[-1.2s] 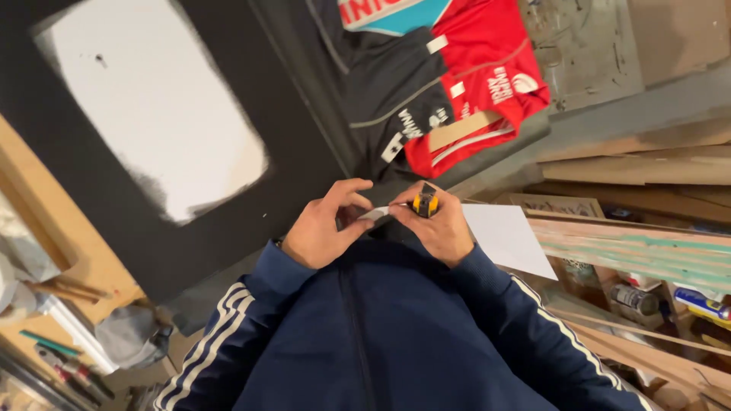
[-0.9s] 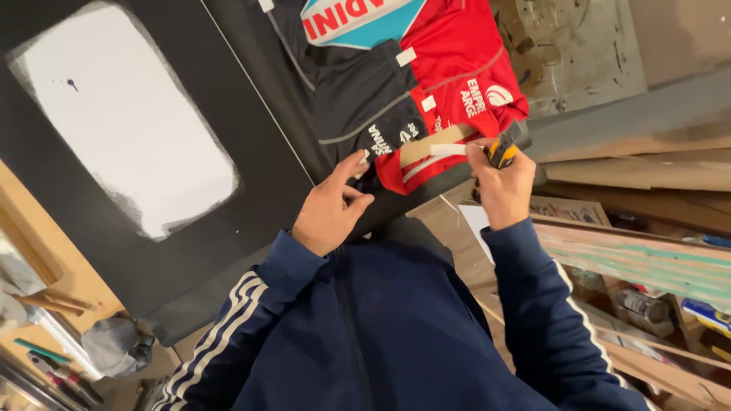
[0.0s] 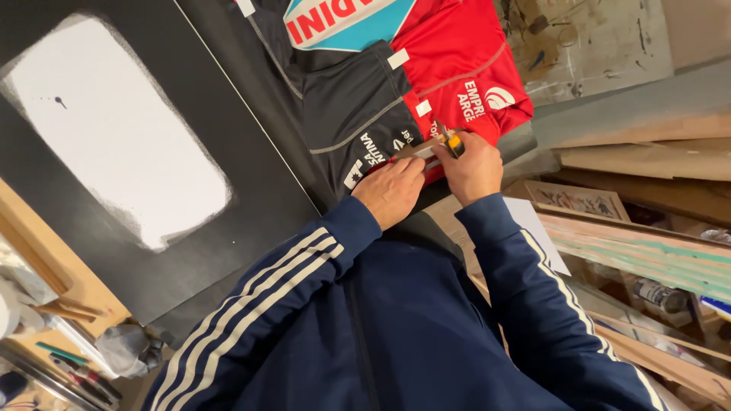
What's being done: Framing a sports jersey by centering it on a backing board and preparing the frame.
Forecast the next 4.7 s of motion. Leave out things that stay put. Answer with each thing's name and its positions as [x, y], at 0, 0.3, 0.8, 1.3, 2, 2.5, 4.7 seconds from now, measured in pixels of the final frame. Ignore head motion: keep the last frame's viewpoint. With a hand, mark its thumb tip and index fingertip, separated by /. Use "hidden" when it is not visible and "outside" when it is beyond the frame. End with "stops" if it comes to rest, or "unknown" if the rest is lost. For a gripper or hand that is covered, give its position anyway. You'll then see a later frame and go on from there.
yellow and black utility knife: [451, 142] [456, 137] [492, 143] [450, 169] [489, 154] [362, 203] hidden
white strip of double-sided tape: [427, 147] [431, 148] [429, 155] [426, 163] stops
left hand: [416, 188]/[415, 181] [416, 187]/[418, 179] [432, 173]/[438, 161] [379, 192]/[388, 169] [369, 195]/[374, 167] [309, 215]/[308, 212] [63, 292]/[60, 290]
right hand: [435, 146]/[450, 142] [440, 145]/[469, 132] [471, 145]/[492, 138] [441, 182]/[445, 141] [464, 174]/[478, 143] [360, 171]/[351, 195] [347, 236]/[350, 227]

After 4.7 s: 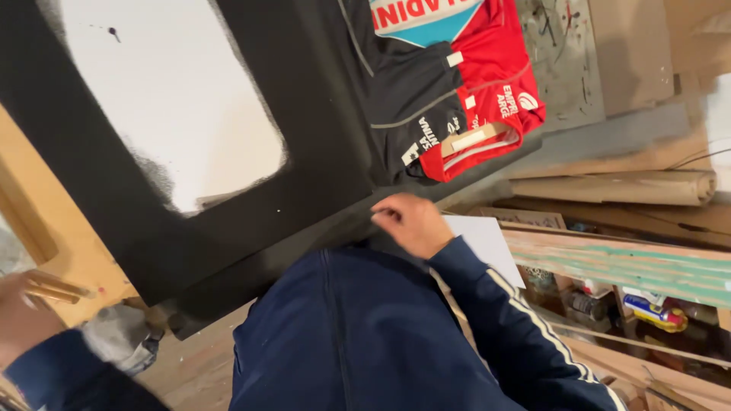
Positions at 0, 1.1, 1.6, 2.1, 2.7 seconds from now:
left hand: [39, 274]/[35, 272] [286, 316]/[274, 335] [285, 332]/[276, 348] [290, 339]/[285, 349] [295, 339]/[287, 347]
right hand: [374, 218]/[376, 210] [376, 271]/[399, 267] [311, 236]/[301, 187] [326, 230]/[317, 190] [313, 342]/[297, 327]

